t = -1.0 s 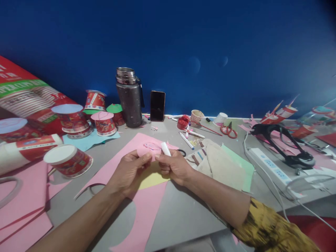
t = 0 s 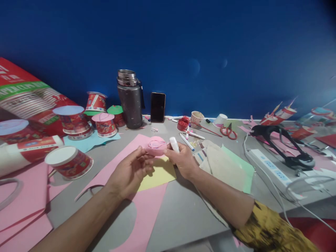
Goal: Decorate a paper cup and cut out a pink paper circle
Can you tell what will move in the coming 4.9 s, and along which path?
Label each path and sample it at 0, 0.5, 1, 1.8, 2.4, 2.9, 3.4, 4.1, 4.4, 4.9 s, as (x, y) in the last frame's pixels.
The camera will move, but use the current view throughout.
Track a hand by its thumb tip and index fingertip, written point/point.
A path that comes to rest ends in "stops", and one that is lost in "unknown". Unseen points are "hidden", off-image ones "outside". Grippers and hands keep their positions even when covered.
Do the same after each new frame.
pink paper circle: (155, 146) (146, 158) (145, 159) (154, 158) (151, 161) (153, 158) (153, 155) (151, 161) stops
white glue stick: (175, 146) (165, 150) (164, 152) (159, 155) (155, 156) (157, 155) (157, 155) (155, 157) (157, 155) (154, 158)
left hand: (144, 147)/(151, 150) (133, 142)/(152, 145) (132, 141)/(151, 144) (155, 154)/(155, 157) (151, 155)/(150, 157) (151, 153)/(152, 155) (151, 153)/(151, 158) (149, 154)/(150, 161) (149, 154)/(150, 162) (146, 152)/(146, 163)
right hand: (162, 151)/(167, 153) (164, 150)/(162, 152) (160, 151)/(160, 151) (153, 157)/(154, 150) (149, 160)/(150, 152) (152, 158)/(155, 152) (153, 159)/(156, 154) (152, 162)/(155, 156) (154, 160)/(155, 153) (151, 162)/(153, 157)

